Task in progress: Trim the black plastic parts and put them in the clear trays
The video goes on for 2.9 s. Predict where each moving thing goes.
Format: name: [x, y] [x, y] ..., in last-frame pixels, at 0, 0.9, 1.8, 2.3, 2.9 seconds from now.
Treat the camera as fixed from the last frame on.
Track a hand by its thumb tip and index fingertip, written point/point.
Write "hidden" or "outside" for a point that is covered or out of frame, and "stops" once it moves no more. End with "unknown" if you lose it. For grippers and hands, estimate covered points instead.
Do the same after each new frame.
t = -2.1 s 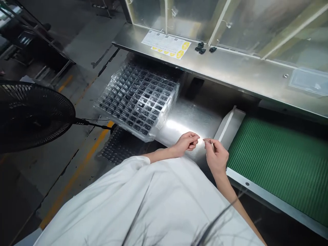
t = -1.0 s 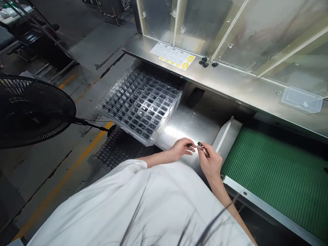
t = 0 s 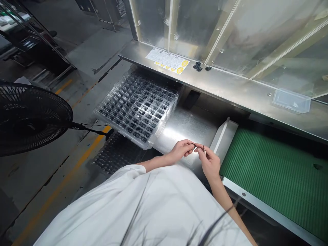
left hand: [196, 146]/[195, 147] [199, 148]/[203, 149] [198, 149]/[201, 149] [198, 148]/[202, 148] [197, 142]/[197, 139]

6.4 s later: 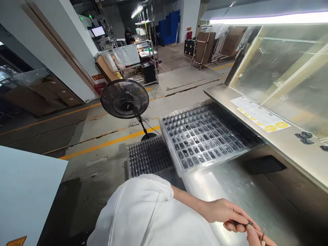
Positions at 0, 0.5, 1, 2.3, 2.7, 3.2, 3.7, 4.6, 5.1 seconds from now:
small metal trimming knife: hidden hidden [258, 237] [217, 211] [211, 205] [205, 198] [221, 219] outside hidden
small black plastic part: [250, 225] [246, 220] [243, 214] [180, 130] [184, 127] [184, 129] hidden hidden hidden
left hand: [252, 227]/[261, 235] [259, 228]/[255, 230] [262, 233]/[245, 218] [182, 132]/[183, 133] [185, 130]/[186, 129] [183, 128]/[183, 127] [218, 148]/[217, 145] [249, 242]/[246, 243] [247, 245]/[244, 245]

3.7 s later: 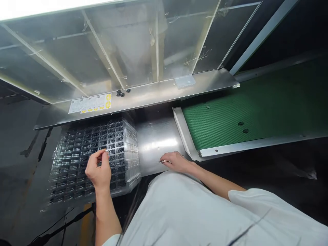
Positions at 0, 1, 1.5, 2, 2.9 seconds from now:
small metal trimming knife: [163, 161] [206, 103] hidden hidden [228, 127]
left hand: [109, 150]/[109, 148] [169, 154]/[171, 154] [172, 154]/[173, 154] [172, 152]/[174, 153] [154, 156]/[153, 158]
right hand: [164, 160]/[160, 161] [203, 106]/[203, 105] unknown

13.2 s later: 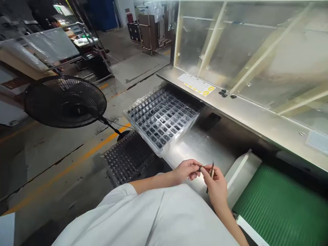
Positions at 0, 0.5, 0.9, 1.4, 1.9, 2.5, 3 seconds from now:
small metal trimming knife: [211, 175] [213, 174] [208, 170] [202, 165] [205, 167] [206, 166] [210, 171]
small black plastic part: [200, 168] [202, 167] [197, 157] [202, 159] [203, 160] [202, 161] [202, 163]
left hand: [203, 168]/[202, 168] [205, 168]/[203, 166] [199, 159]/[198, 158] [203, 159]/[201, 157] [205, 160]/[203, 158] [205, 161]/[203, 160] [206, 165]/[203, 164]
right hand: [202, 167]/[205, 169] [202, 167]/[205, 167] [211, 164]/[203, 163] [206, 168]/[202, 170] [207, 167]/[204, 171] [209, 168]/[205, 171] [203, 166]/[202, 168]

